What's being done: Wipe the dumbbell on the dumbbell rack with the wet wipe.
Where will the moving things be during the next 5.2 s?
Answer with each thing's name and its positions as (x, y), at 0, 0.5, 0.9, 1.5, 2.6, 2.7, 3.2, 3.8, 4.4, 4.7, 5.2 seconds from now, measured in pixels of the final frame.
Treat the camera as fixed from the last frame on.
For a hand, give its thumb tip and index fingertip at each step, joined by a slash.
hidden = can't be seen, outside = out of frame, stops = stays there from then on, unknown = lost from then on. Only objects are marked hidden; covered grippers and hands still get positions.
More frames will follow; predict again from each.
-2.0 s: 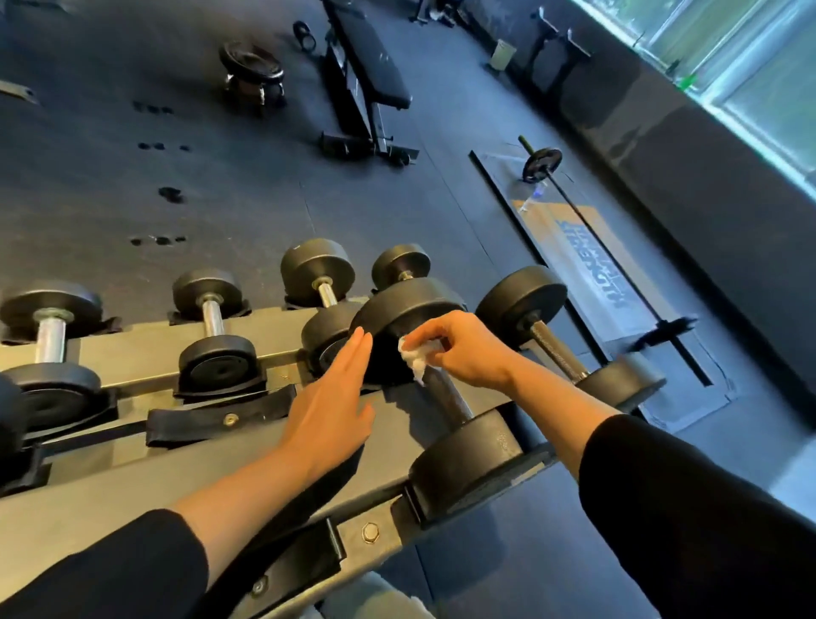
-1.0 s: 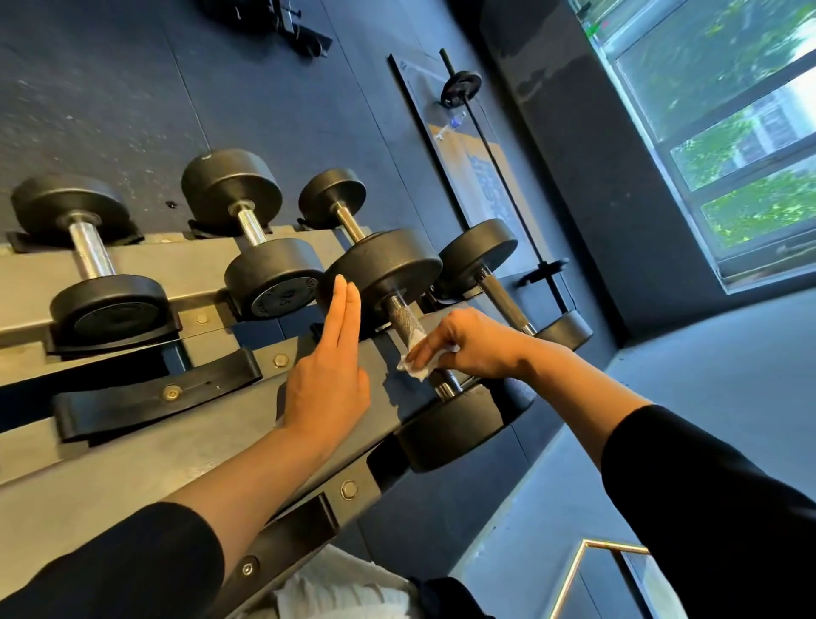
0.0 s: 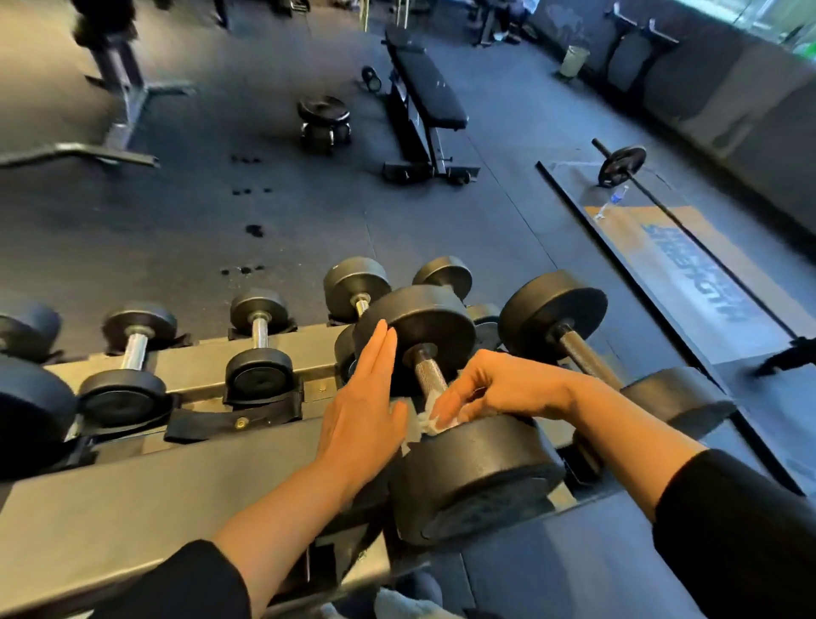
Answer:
crumpled white wet wipe: (439, 416) (435, 358) (461, 406) (454, 379) (455, 397) (462, 409) (485, 333) (582, 332) (557, 344) (579, 371) (574, 335)
left hand: (401, 398)/(389, 322) (423, 365)/(396, 306) (431, 379)/(401, 318) (424, 379)/(409, 320) (424, 383)/(413, 324) (426, 381)/(415, 320) (472, 365)/(480, 316) (527, 361)/(528, 303) (518, 367)/(524, 306) stops
right hand: (453, 417)/(434, 420) (441, 368)/(425, 358) (464, 409)/(460, 404) (453, 376)/(445, 369) (452, 400)/(453, 384) (455, 411)/(461, 397) (486, 332)/(488, 321) (588, 331)/(579, 324) (566, 348)/(560, 346) (581, 370)/(580, 366) (583, 329)/(573, 321)

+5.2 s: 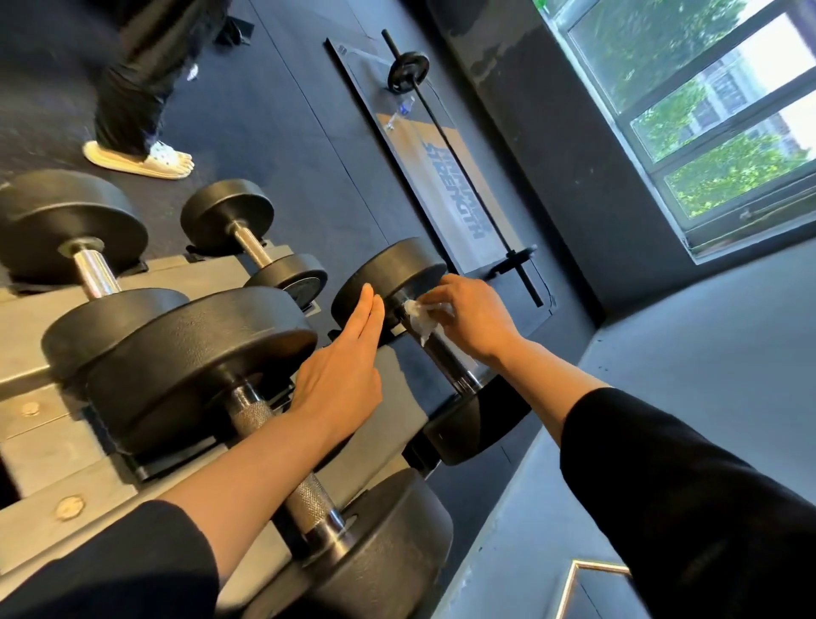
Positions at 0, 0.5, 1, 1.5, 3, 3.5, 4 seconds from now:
crumpled white wet wipe: (420, 318) (452, 364) (420, 312) (459, 349) (458, 341) (466, 350) (440, 334)
left hand: (369, 366)/(375, 292) (375, 354)/(380, 285) (414, 331)/(404, 265) (440, 333)/(415, 273) (447, 332)/(435, 275) (446, 331)/(433, 277) (450, 319)/(428, 268)
right hand: (429, 312)/(417, 300) (455, 360)/(446, 356) (428, 305)/(413, 301) (455, 349)/(459, 345) (455, 346)/(458, 330) (463, 356)/(468, 342) (445, 328)/(434, 321)

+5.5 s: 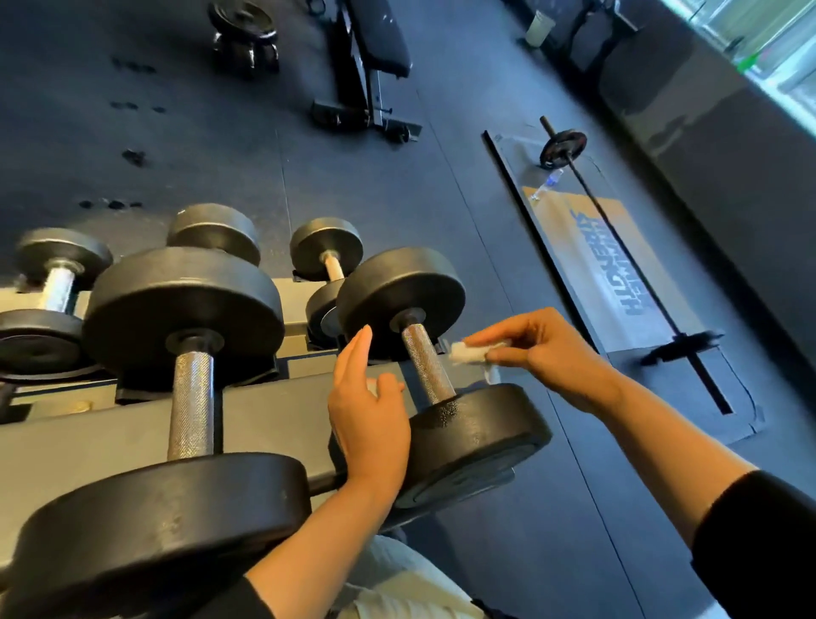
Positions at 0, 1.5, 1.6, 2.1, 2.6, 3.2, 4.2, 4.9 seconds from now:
crumpled white wet wipe: (473, 356) (574, 228) (554, 216) (477, 157) (409, 155) (300, 143) (313, 242) (310, 285)
left hand: (377, 374)/(366, 321) (546, 236)/(546, 221) (521, 230)/(519, 217) (452, 184)/(442, 176) (407, 208)/(392, 207) (341, 215)/(326, 222) (364, 240)/(372, 259) (329, 259)/(351, 269)
right hand: (485, 354)/(466, 345) (576, 233)/(577, 222) (557, 218)/(556, 208) (477, 157)/(476, 152) (410, 155)/(405, 150) (302, 142)/(296, 142) (308, 240)/(317, 245) (303, 288)/(314, 288)

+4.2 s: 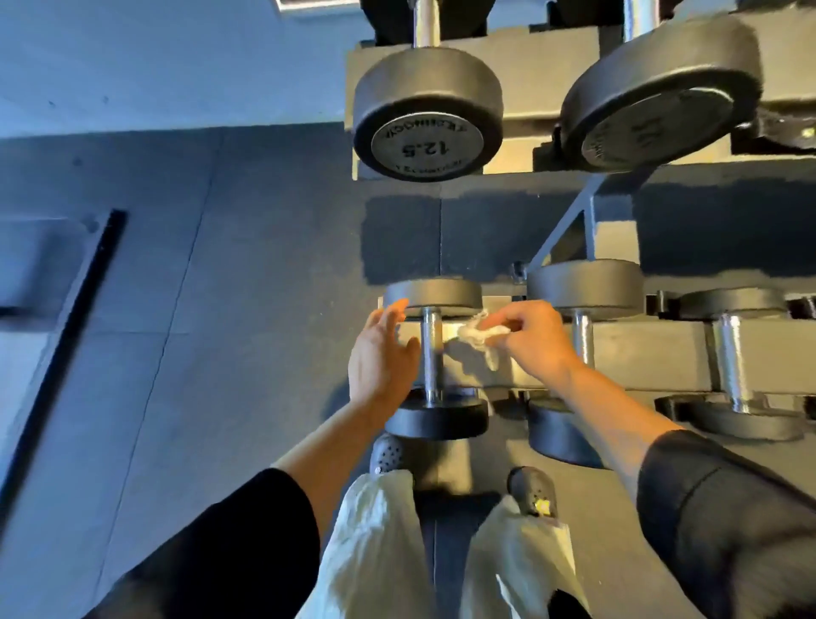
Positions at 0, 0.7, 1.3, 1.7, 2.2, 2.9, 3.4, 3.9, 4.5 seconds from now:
crumpled white wet wipe: (482, 336) (469, 345) (445, 333) (445, 375) (439, 327) (433, 340) (416, 362) (395, 328) (408, 356)
left hand: (407, 333)/(404, 299) (444, 365)/(426, 318) (427, 375)/(410, 330) (420, 374)/(406, 328) (417, 375)/(406, 332) (401, 373)/(390, 350) (395, 381)/(368, 352) stops
right hand: (488, 343)/(477, 329) (479, 340)/(465, 338) (449, 329)/(442, 329) (446, 379)/(446, 380) (445, 333)/(439, 320) (440, 348)/(430, 336) (437, 368)/(421, 364) (424, 339)/(402, 329) (433, 359)/(412, 355)

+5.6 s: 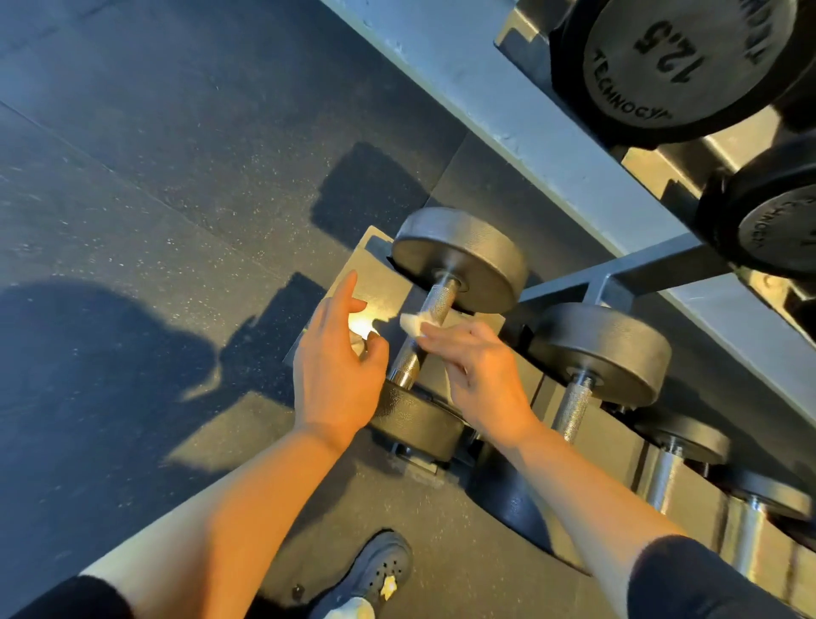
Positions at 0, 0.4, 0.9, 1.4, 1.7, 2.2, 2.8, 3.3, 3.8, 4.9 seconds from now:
crumpled white wet wipe: (414, 325) (505, 378) (561, 378) (549, 422) (548, 464) (591, 391) (608, 416) (588, 434) (610, 407) (568, 470)
left hand: (374, 330)/(353, 268) (509, 378)/(518, 314) (553, 433)/(544, 389) (537, 436)/(539, 388) (537, 438)/(533, 389) (576, 432)/(578, 382) (585, 443)/(580, 390) (554, 437)/(569, 393) (574, 441)/(573, 393) (578, 444)/(581, 398)
right hand: (440, 358)/(421, 337) (528, 404)/(514, 381) (577, 419)/(565, 388) (569, 449)/(554, 429) (567, 476)/(548, 459) (597, 412)/(586, 394) (608, 436)/(608, 418) (582, 446)/(581, 436) (613, 408)/(604, 402) (563, 474)/(563, 458)

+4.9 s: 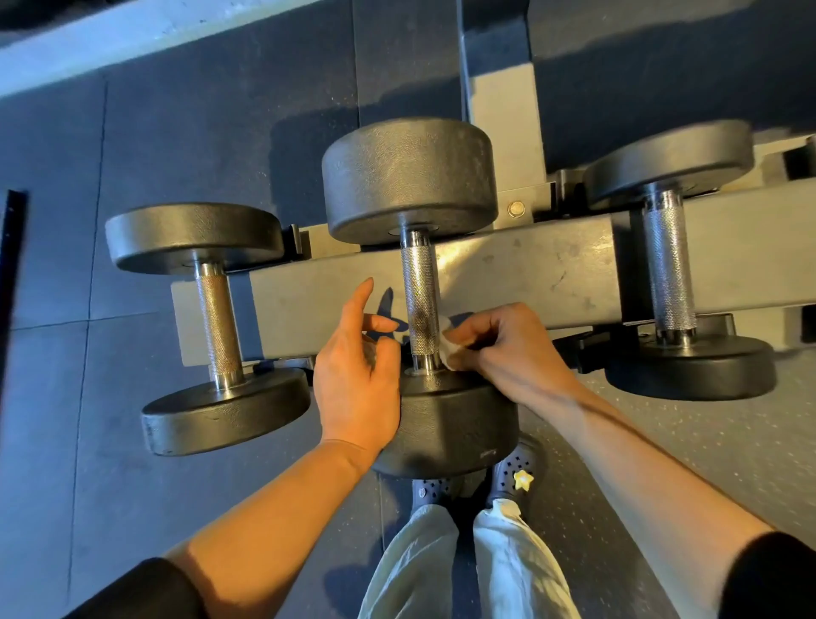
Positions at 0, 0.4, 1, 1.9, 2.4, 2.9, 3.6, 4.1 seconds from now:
crumpled white wet wipe: (450, 348) (393, 263) (354, 260) (422, 362) (615, 216) (621, 270) (676, 213) (701, 321)
left hand: (384, 336)/(375, 275) (384, 336)/(365, 284) (359, 337)/(322, 297) (360, 335)/(327, 289) (603, 314)/(561, 253) (636, 323)/(588, 274) (665, 289)/(613, 248) (657, 310)/(615, 256)
right hand: (445, 357)/(436, 339) (413, 286)/(393, 270) (392, 284)/(366, 276) (442, 359)/(403, 351) (669, 243)/(623, 215) (681, 283)/(631, 272) (712, 227)/(687, 202) (704, 329)/(686, 326)

